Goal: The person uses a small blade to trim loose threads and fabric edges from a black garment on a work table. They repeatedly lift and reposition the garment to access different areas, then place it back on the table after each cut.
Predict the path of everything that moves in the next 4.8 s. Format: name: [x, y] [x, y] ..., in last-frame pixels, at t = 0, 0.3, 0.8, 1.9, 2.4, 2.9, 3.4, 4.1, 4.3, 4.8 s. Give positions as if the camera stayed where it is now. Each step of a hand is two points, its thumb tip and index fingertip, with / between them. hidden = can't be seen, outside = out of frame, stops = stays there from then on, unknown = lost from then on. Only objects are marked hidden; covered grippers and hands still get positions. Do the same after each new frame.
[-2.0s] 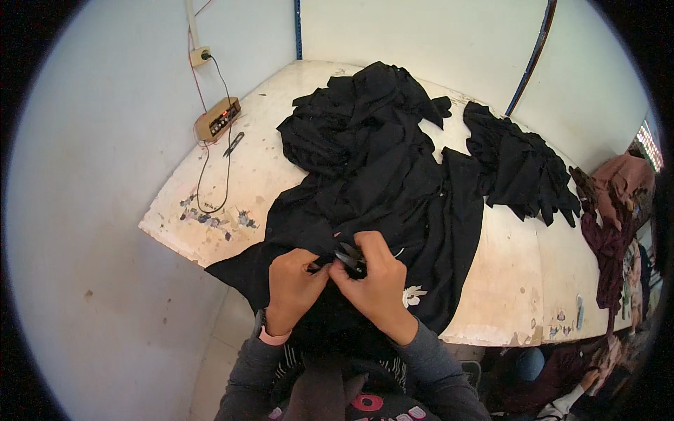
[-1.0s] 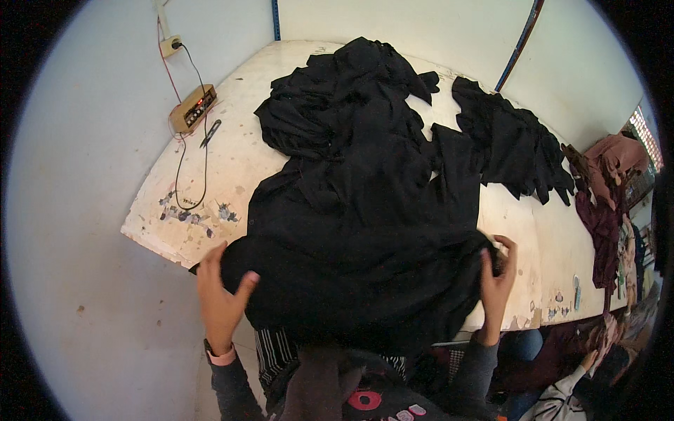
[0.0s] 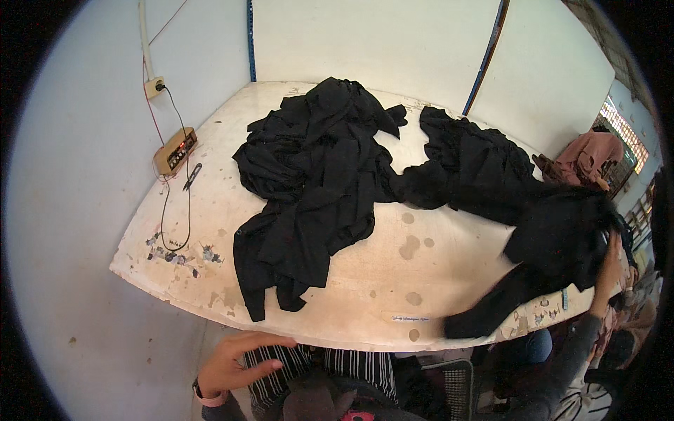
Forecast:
black garment with white flower applique: [553, 237] [563, 217] [573, 255] stops
black garment with white flowers and label: [305, 226] [305, 226] [293, 223] [318, 252] [381, 203] [323, 43] [305, 217] [301, 233] stops
black thread snips: hidden hidden [341, 196] hidden hidden hidden [455, 291] [388, 298] [369, 295] [350, 306]
left hand: [283, 367]/[289, 341] [256, 328]/[255, 304] [260, 287]/[253, 269] [308, 195]/[311, 172] [296, 138]/[309, 108] unknown
right hand: [607, 252]/[614, 232] [573, 223]/[577, 217] [356, 196]/[330, 182] [367, 201]/[364, 181] [544, 131]/[552, 100] unknown

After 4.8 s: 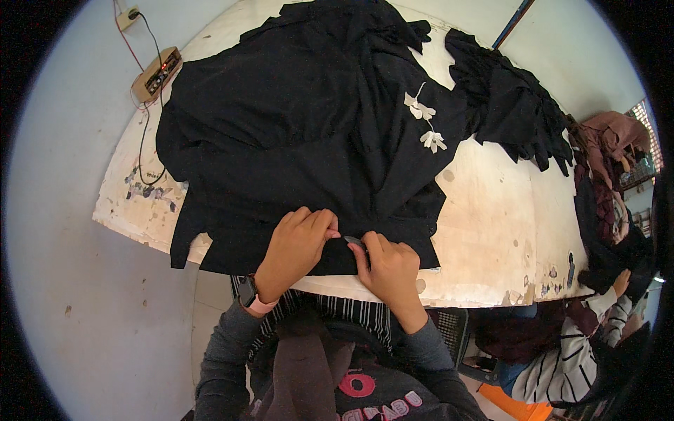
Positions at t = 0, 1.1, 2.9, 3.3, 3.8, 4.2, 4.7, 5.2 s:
black garment with white flowers and label: [307, 149] [291, 153] [305, 159] [301, 156] [301, 153] [299, 152] [297, 156] [285, 159]
black thread snips: [356, 243] [355, 245] [362, 246] [359, 242] [367, 244] [359, 241] [372, 250] [446, 251]
left hand: [335, 230]/[327, 228] [291, 228]/[285, 221] [343, 233]/[337, 227] [345, 231]/[340, 226] [341, 236]/[339, 227] [341, 230]/[337, 222] [198, 309]/[186, 298] [200, 247]/[199, 235]
right hand: [352, 246]/[367, 247] [330, 231]/[343, 235] [358, 248]/[371, 250] [356, 243]/[369, 247] [362, 242]/[376, 246] [356, 242]/[370, 244] [350, 255]/[371, 242] [424, 252]/[434, 239]

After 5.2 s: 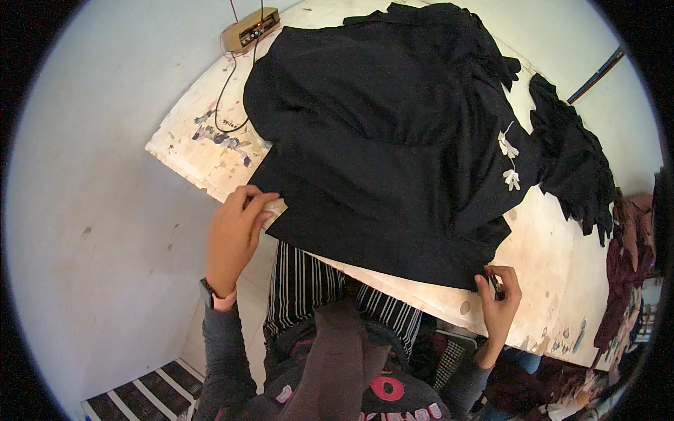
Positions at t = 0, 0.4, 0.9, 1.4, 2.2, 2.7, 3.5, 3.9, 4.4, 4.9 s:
black garment with white flowers and label: [379, 153] [366, 152] [366, 152] [361, 170] [367, 164] stops
black thread snips: [494, 282] [391, 259] [370, 261] [454, 284] [508, 245] [379, 265] [350, 235] [391, 215] [379, 234] [454, 212]
left hand: [268, 211]/[270, 199] [241, 236]/[239, 235] [258, 258]/[252, 242] [218, 284]/[248, 277] [231, 167]/[282, 164] [304, 217]/[298, 177] [306, 215]/[301, 172] [330, 243]/[320, 179] [324, 242]/[298, 173] [265, 208]/[242, 169]
right hand: [476, 278]/[487, 268] [372, 270]/[386, 237] [352, 270]/[359, 245] [446, 279]/[455, 256] [496, 239]/[508, 230] [355, 252]/[350, 238] [342, 243]/[353, 230] [360, 219]/[372, 211] [353, 230]/[353, 197] [435, 206]/[448, 189]

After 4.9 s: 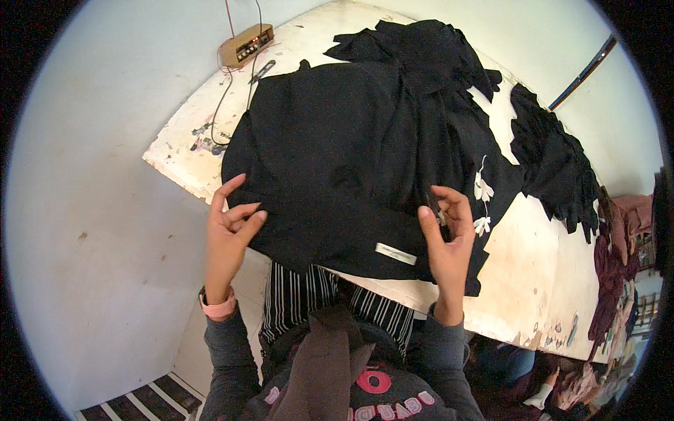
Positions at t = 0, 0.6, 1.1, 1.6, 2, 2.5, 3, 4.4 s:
black garment with white flowers and label: [356, 171] [366, 177] [370, 178] [376, 180] [372, 180] [368, 178] [368, 182] [382, 185]
black thread snips: [438, 214] [441, 251] [426, 259] [427, 269] [415, 268] [373, 253] [437, 263] [487, 264]
left hand: [263, 216]/[241, 179] [371, 270]/[371, 248] [377, 256]/[372, 250] [349, 204]/[346, 204] [335, 207]/[332, 203] [333, 201]/[333, 195] [335, 245]/[334, 237] [315, 151]/[302, 127]
right hand: [420, 209]/[432, 193] [430, 253]/[441, 239] [416, 260]/[425, 248] [413, 266]/[425, 253] [402, 266]/[419, 257] [368, 252]/[382, 247] [423, 252]/[431, 251] [472, 255]/[501, 242]

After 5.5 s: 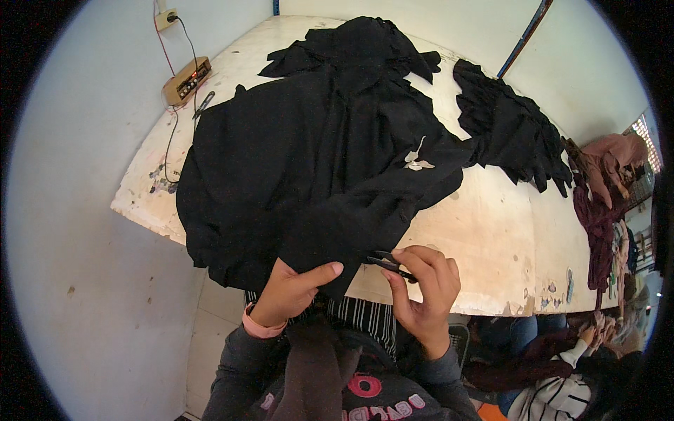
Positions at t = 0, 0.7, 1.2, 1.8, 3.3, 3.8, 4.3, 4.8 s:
black thread snips: [391, 264] [402, 278] [397, 272] [395, 270] [389, 303] [387, 262] [362, 261] [419, 259]
left hand: [337, 268]/[336, 226] [340, 271]/[347, 236] [335, 268]/[339, 225] [335, 267]/[341, 227] [346, 287]/[337, 253] [317, 233]/[325, 236] [330, 242]/[342, 244] [335, 255]/[352, 230]
right hand: [386, 272]/[397, 253] [381, 280]/[386, 254] [383, 276]/[399, 260] [387, 277]/[397, 257] [357, 280]/[358, 264] [369, 276]/[383, 250] [371, 268]/[374, 249] [388, 249]/[396, 224]

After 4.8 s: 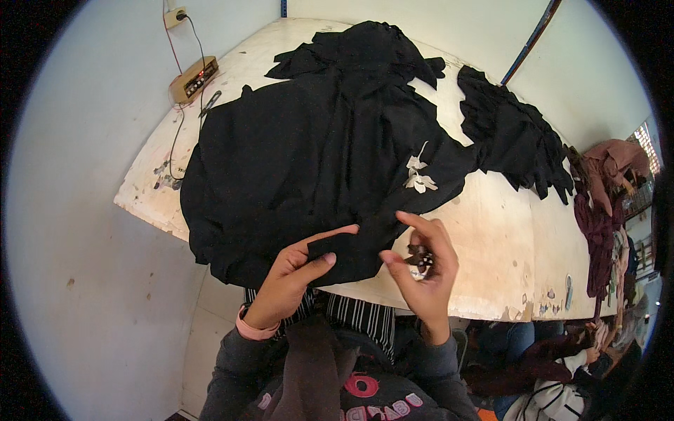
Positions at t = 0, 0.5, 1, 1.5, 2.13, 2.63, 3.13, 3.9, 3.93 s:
black garment with white flowers and label: [316, 184] [318, 183] [319, 182] [320, 180] [318, 181] [336, 217] [327, 222] [331, 220] [332, 220]
black thread snips: [419, 261] [410, 266] [386, 254] [408, 249] [414, 296] [513, 289] [410, 294] [332, 341] [330, 347]
left hand: [337, 255]/[353, 230] [337, 246]/[345, 223] [342, 255]/[339, 212] [344, 255]/[352, 226] [368, 293]/[379, 257] [339, 365]/[350, 345] [270, 294]/[264, 313] [294, 305]/[286, 283] [296, 311]/[292, 291]
right hand: [389, 250]/[397, 225] [379, 286]/[398, 243] [380, 264]/[390, 241] [394, 253]/[405, 240] [397, 286]/[398, 265] [514, 294]/[511, 270] [388, 284]/[393, 274] [320, 326]/[312, 321] [319, 330]/[311, 324]

